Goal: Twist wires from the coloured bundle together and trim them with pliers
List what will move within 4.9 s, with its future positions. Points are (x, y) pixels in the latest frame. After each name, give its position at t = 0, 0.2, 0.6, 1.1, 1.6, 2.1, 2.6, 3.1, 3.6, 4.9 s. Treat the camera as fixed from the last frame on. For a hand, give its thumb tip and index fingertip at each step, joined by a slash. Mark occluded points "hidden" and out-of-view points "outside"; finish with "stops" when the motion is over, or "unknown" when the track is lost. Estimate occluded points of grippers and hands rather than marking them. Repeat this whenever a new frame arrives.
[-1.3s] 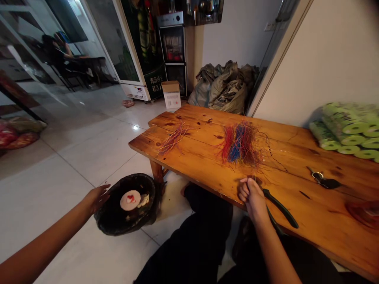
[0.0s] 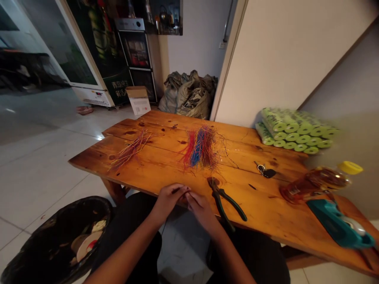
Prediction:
small bunch of yellow and red wires: hidden hidden hidden (179, 216) (191, 227) (205, 255) (204, 263) (201, 263) (199, 254) (191, 264)
left hand: (187, 187)/(190, 190) (180, 182)/(183, 184) (177, 201)/(180, 203) (178, 215)/(183, 216) (188, 221)/(193, 224) (200, 242)/(205, 241) (199, 243)/(203, 241) (198, 242)/(200, 241) (192, 231)/(194, 230) (187, 245)/(190, 242)
right hand: (189, 192)/(185, 203) (211, 184)/(206, 185) (212, 182)/(221, 183) (211, 178)/(212, 179) (228, 189)/(225, 194) outside outside outside outside outside

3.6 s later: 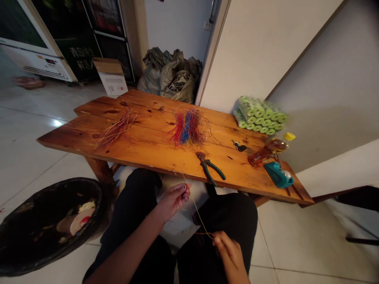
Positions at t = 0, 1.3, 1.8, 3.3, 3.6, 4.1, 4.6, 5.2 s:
small bunch of yellow and red wires: (193, 200) (188, 206) (185, 193) (183, 191) (187, 190) (179, 184) stops
left hand: (188, 186)/(188, 187) (186, 192)/(187, 192) (180, 181)/(182, 182) (180, 185)/(180, 185) (185, 189)/(184, 190) (178, 179)/(177, 178) (176, 179)/(177, 181) (177, 179)/(179, 181)
right hand: (215, 238)/(211, 249) (201, 239)/(205, 255) (248, 209)/(245, 213) (196, 203)/(190, 208) (201, 201)/(198, 193) (237, 196)/(241, 189) (201, 150)/(204, 153) (212, 150)/(213, 154)

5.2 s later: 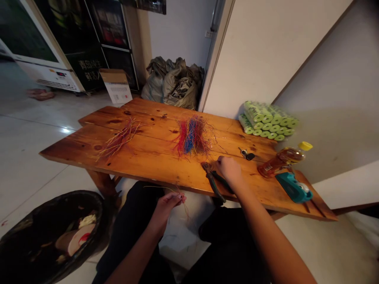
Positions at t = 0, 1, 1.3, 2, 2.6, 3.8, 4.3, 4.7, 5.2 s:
small bunch of yellow and red wires: (183, 199) (203, 222) (204, 225) (197, 226) (196, 222) (176, 153) (168, 146) (169, 148) (176, 151)
left hand: (182, 195)/(183, 197) (202, 217)/(201, 218) (202, 219)/(199, 221) (198, 219)/(192, 220) (196, 220)/(197, 222) (174, 154)/(175, 152) (167, 146)/(169, 146) (169, 145)/(170, 146) (176, 149)/(177, 148)
right hand: (219, 161)/(220, 164) (217, 234)/(215, 241) (215, 240)/(215, 247) (200, 225)/(192, 239) (198, 227)/(196, 238) (193, 161)/(191, 162) (193, 164)/(194, 167) (195, 182)/(192, 173) (193, 188)/(191, 187)

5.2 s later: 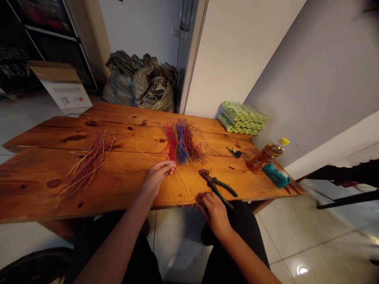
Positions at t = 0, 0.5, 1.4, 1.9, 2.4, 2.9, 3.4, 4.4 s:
small bunch of yellow and red wires: (175, 167) (179, 169) (186, 171) (187, 170) (183, 167) (184, 168) (183, 168) (178, 162)
left hand: (175, 165)/(175, 163) (181, 168)/(180, 167) (186, 171)/(185, 175) (187, 171)/(185, 171) (183, 168)/(180, 166) (184, 169)/(182, 168) (182, 168)/(181, 167) (174, 161)/(175, 161)
right hand: (199, 203)/(197, 203) (204, 197)/(201, 198) (187, 172)/(189, 173) (189, 170)/(190, 172) (186, 172)/(184, 169) (190, 173)/(184, 170) (187, 171)/(186, 168) (186, 171)/(193, 170)

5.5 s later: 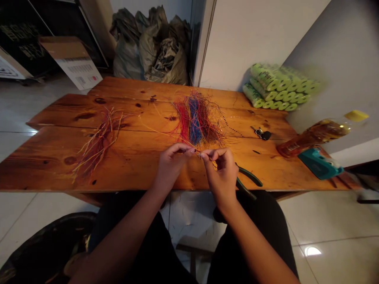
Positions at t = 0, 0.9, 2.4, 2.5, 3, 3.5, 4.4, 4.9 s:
small bunch of yellow and red wires: (196, 151) (192, 154) (187, 161) (186, 159) (189, 156) (189, 153) stops
left hand: (193, 149)/(193, 152) (192, 154)/(192, 154) (189, 167)/(188, 164) (189, 164)/(188, 161) (187, 153)/(185, 152) (186, 149)/(184, 148) (188, 149)/(186, 147) (192, 151)/(190, 154)
right hand: (204, 155)/(212, 161) (196, 164)/(204, 160) (195, 177)/(194, 164) (195, 174)/(195, 162) (197, 166)/(201, 158) (196, 163)/(195, 154) (197, 156)/(196, 160) (198, 157)/(197, 156)

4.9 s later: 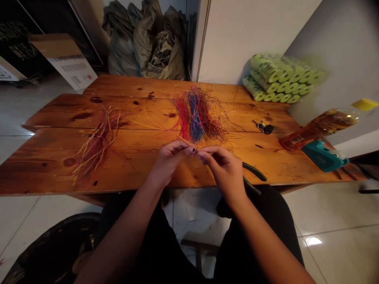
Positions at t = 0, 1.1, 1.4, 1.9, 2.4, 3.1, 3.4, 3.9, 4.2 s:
left hand: (195, 148)/(192, 151) (197, 151)/(190, 137) (200, 154)/(192, 142) (196, 145)/(184, 143) (197, 145)/(186, 144) (193, 145)/(186, 142) (195, 145)/(187, 141) (197, 145)/(188, 139) (195, 144)/(189, 133)
right hand: (201, 154)/(199, 153) (200, 152)/(201, 159) (201, 155)/(201, 161) (203, 156)/(200, 151) (199, 152)/(198, 157) (198, 153)/(195, 151) (201, 150)/(196, 153) (201, 152)/(200, 156) (203, 151)/(199, 156)

